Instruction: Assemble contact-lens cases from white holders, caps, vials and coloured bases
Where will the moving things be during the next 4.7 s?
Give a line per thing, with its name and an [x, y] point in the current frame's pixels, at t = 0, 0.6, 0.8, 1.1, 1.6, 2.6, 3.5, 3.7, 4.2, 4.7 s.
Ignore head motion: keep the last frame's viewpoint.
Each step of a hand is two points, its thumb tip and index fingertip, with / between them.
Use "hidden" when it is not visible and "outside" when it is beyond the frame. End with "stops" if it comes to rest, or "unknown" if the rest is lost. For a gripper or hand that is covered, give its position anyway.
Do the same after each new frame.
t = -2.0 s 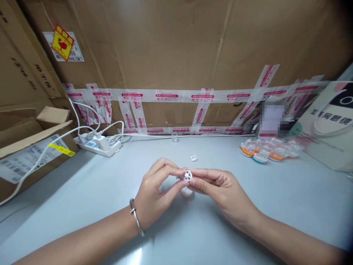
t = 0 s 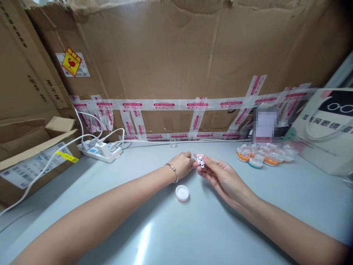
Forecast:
white lens holder: [201, 160] [190, 169] [187, 175] [185, 177] [185, 176] hidden [180, 184] [181, 188] [183, 191] [184, 185]
small white perforated basket lid: hidden [177, 166] [181, 171] [181, 173] [178, 174] hidden hidden hidden hidden hidden
left hand: [195, 166]/[194, 168] [179, 169]/[182, 163] [182, 173]/[186, 168] [180, 176]/[186, 169] [179, 178]/[184, 169] [183, 188]/[188, 181] [180, 190]/[186, 181] [182, 192]/[187, 186] [180, 190]/[190, 191] [172, 155]/[172, 146]
right hand: [202, 156]/[196, 156] [193, 167]/[191, 167] [190, 171]/[186, 172] [189, 174]/[183, 172] [189, 176]/[183, 173] [183, 181]/[183, 180] [185, 204]/[182, 185] [183, 202]/[182, 192] [184, 201]/[181, 193] [187, 195]/[183, 187]

